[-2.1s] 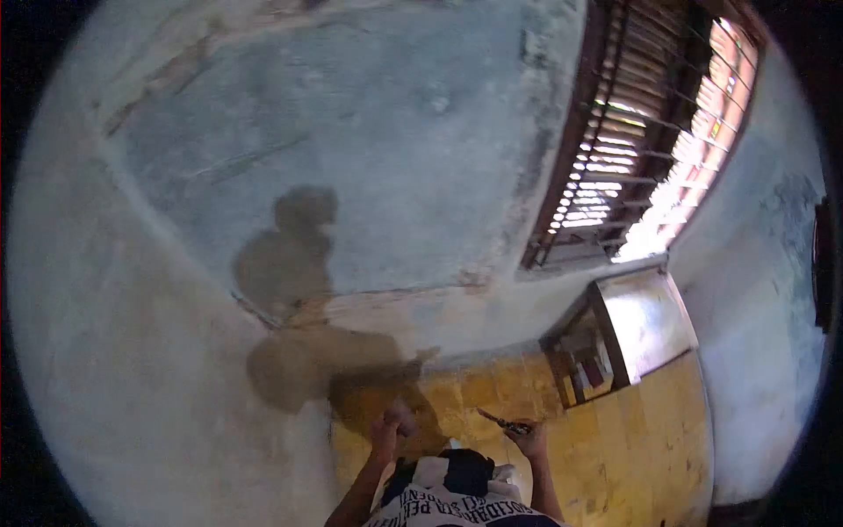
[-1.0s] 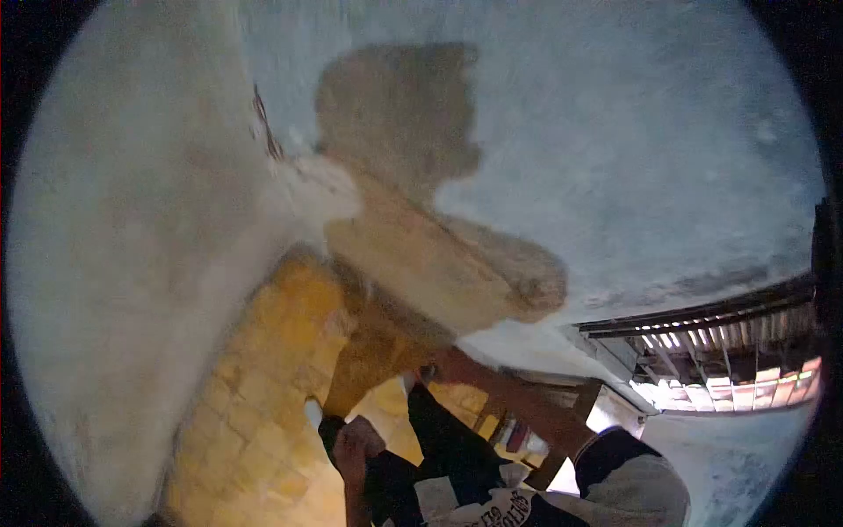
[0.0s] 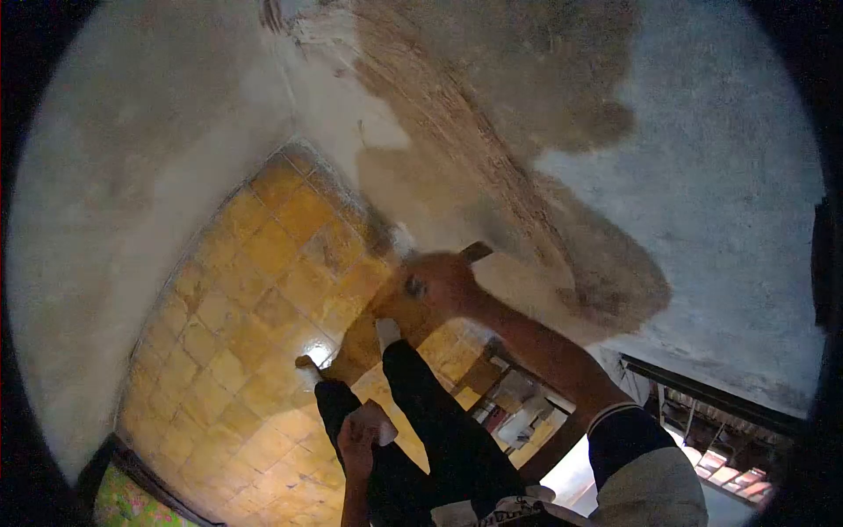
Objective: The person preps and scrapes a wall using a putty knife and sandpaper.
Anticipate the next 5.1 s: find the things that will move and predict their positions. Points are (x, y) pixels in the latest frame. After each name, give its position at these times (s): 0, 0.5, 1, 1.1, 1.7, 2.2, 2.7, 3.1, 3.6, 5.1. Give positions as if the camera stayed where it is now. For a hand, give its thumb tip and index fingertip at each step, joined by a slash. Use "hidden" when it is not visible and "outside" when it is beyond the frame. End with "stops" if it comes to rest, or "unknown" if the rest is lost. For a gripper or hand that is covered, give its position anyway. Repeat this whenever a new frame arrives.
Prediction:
metal putty knife with dark handle: (458, 262) (477, 269) (477, 271) (463, 287) (482, 409) (483, 338) (460, 266) (443, 277) (442, 275) (452, 262)
curled piece of sandpaper: (377, 423) (368, 413) (376, 399) (374, 392) (463, 288) (398, 370) (392, 410) (386, 406) (378, 407) (347, 411)
left hand: (371, 426)/(363, 419) (363, 415)/(356, 409) (365, 400)/(361, 392) (365, 397)/(360, 389) (462, 291)/(462, 271) (389, 362)/(385, 352) (385, 408)/(384, 401) (378, 403)/(378, 397) (372, 407)/(364, 397) (339, 414)/(336, 409)
right hand: (415, 291)/(414, 280) (445, 292)/(432, 276) (431, 300)/(414, 289) (421, 308)/(402, 297) (476, 420)/(479, 401) (451, 372)/(446, 355) (412, 293)/(414, 280) (407, 296)/(407, 283) (406, 292)/(396, 282) (419, 282)/(413, 266)

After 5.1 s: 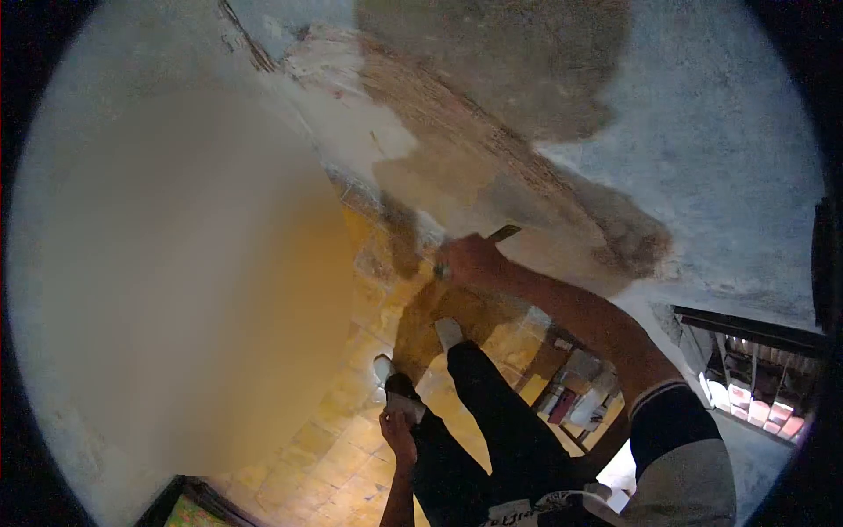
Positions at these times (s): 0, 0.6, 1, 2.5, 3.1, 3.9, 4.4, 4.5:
metal putty knife with dark handle: (485, 244) (491, 450) outside outside outside (694, 509) (712, 470) (715, 470)
curled piece of sandpaper: (406, 408) (347, 439) hidden outside outside (664, 505) (691, 485) (693, 485)
left hand: (398, 412)/(395, 408) (333, 428)/(338, 422) (440, 484)/(438, 478) outside outside (667, 504)/(664, 500) (693, 483)/(690, 482) (695, 483)/(692, 482)
right hand: (456, 269)/(447, 255) (484, 466)/(495, 448) outside outside outside (695, 506)/(697, 503) (710, 475)/(711, 470) (711, 476)/(713, 470)

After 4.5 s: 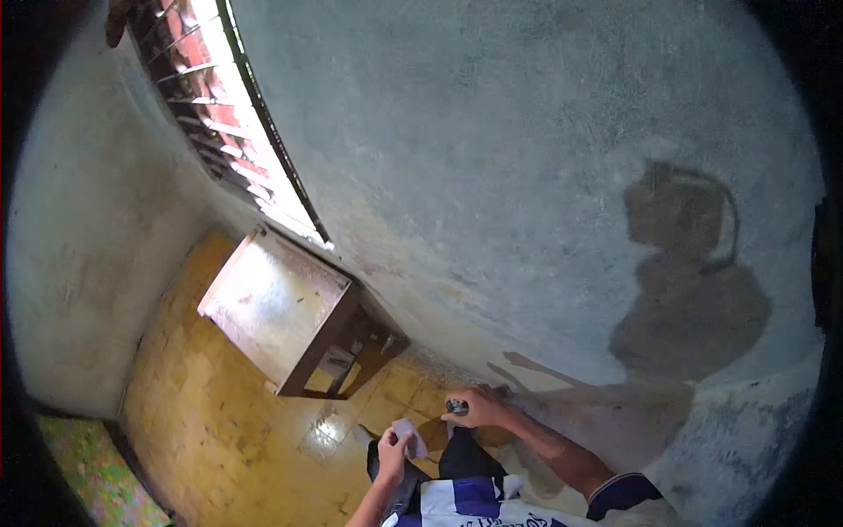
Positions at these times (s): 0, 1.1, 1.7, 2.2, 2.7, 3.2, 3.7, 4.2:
metal putty knife with dark handle: (458, 406) (496, 364) (484, 373) (486, 370) (484, 366) (499, 438) (509, 477) (504, 476)
curled piece of sandpaper: (408, 437) (413, 446) (407, 459) (397, 454) (393, 439) (413, 362) (470, 339) (435, 408)
left hand: (409, 433)/(405, 431) (408, 444)/(405, 441) (400, 458)/(394, 457) (390, 454)/(384, 453) (383, 443)/(385, 434) (413, 368)/(404, 366) (462, 340)/(466, 338) (431, 406)/(437, 399)
right hand: (445, 417)/(455, 407) (471, 395)/(482, 388) (459, 412)/(470, 402) (459, 411)/(472, 400) (461, 400)/(462, 390) (496, 445)/(503, 430) (501, 476)/(516, 476) (516, 489)/(515, 486)

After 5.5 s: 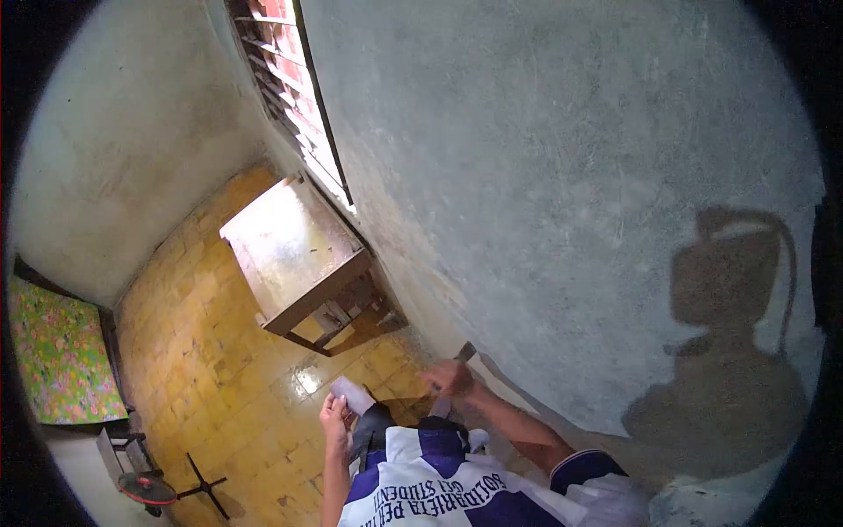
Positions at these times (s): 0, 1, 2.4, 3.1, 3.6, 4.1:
metal putty knife with dark handle: (457, 361) (459, 369) (392, 431) (424, 407) (419, 347) (413, 340)
curled piece of sandpaper: (352, 394) (361, 400) (308, 378) (310, 385) (314, 401) (316, 399)
left hand: (342, 399)/(341, 392) (352, 403)/(349, 400) (299, 377)/(301, 372) (302, 384)/(302, 378) (303, 401)/(300, 394) (307, 401)/(305, 395)
right hand: (425, 385)/(420, 379) (419, 391)/(421, 389) (377, 432)/(388, 428) (393, 414)/(402, 420) (390, 373)/(398, 372) (380, 358)/(388, 359)

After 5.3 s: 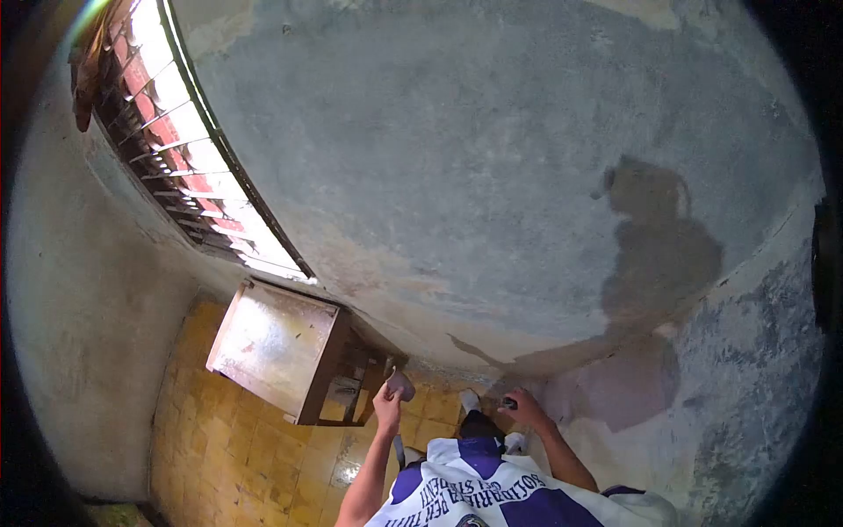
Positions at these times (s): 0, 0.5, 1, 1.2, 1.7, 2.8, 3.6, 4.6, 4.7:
metal putty knife with dark handle: (506, 402) (542, 400) (534, 381) (536, 380) (493, 366) (431, 328) (435, 359) (407, 410) (403, 388)
curled piece of sandpaper: (400, 386) (471, 328) (478, 334) (478, 333) (400, 415) (397, 457) (364, 465) (304, 455) (308, 452)
left hand: (402, 388)/(399, 380) (473, 330)/(476, 331) (473, 334)/(477, 332) (468, 333)/(473, 328) (391, 421)/(389, 419) (397, 465)/(389, 464) (362, 472)/(353, 470) (299, 463)/(294, 455) (303, 459)/(297, 451)
right hand: (500, 410)/(506, 399) (533, 409)/(539, 400) (526, 389)/(531, 379) (528, 388)/(533, 379) (488, 372)/(491, 367) (414, 357)/(420, 354) (418, 379)/(418, 371) (397, 412)/(410, 410) (390, 390)/(406, 390)

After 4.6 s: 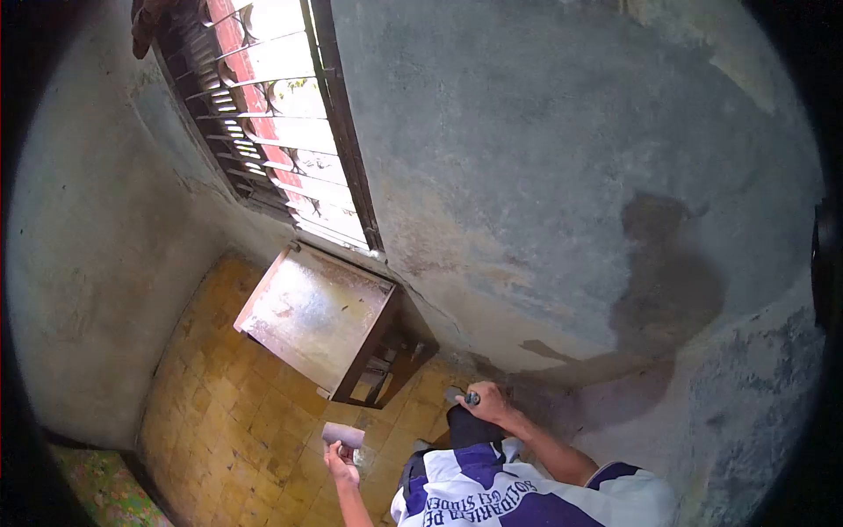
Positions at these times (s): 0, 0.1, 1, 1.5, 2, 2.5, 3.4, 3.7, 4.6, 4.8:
metal putty knife with dark handle: (470, 398) (470, 375) (465, 301) (473, 329) (496, 404) (509, 400) (506, 326) stops
curled piece of sandpaper: (344, 435) (349, 432) (398, 408) (388, 422) (386, 427) (403, 429) (445, 420) stops
left hand: (338, 444)/(331, 434) (344, 440)/(336, 430) (395, 417)/(384, 411) (385, 432)/(375, 425) (380, 432)/(374, 428) (398, 436)/(393, 432) (444, 428)/(433, 425) stops
right hand: (460, 400)/(473, 398) (457, 376)/(472, 378) (447, 342)/(456, 331) (440, 348)/(454, 342) (487, 411)/(494, 404) (501, 412)/(509, 400) (492, 364)/(501, 356) (501, 361)/(508, 354) (495, 361)/(502, 352) (490, 354)/(497, 348)

